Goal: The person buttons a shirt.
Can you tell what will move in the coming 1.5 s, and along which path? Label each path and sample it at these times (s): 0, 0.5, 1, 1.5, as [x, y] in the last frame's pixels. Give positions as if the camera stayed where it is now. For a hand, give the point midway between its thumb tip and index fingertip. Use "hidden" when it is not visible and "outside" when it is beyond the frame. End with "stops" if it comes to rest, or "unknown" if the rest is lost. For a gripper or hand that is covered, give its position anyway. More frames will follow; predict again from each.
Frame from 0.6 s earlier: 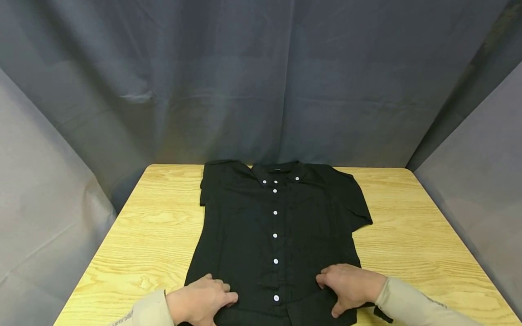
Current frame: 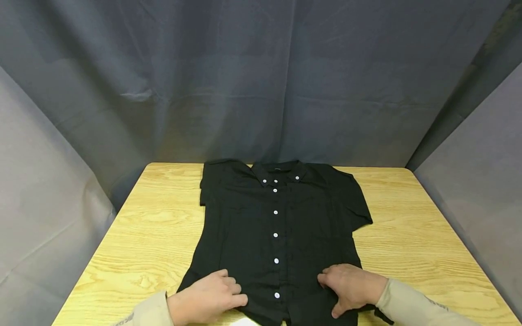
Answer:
left hand: [243, 304] [263, 316] [274, 315] [233, 289]
right hand: [333, 299] [330, 299] [330, 300] [329, 280]

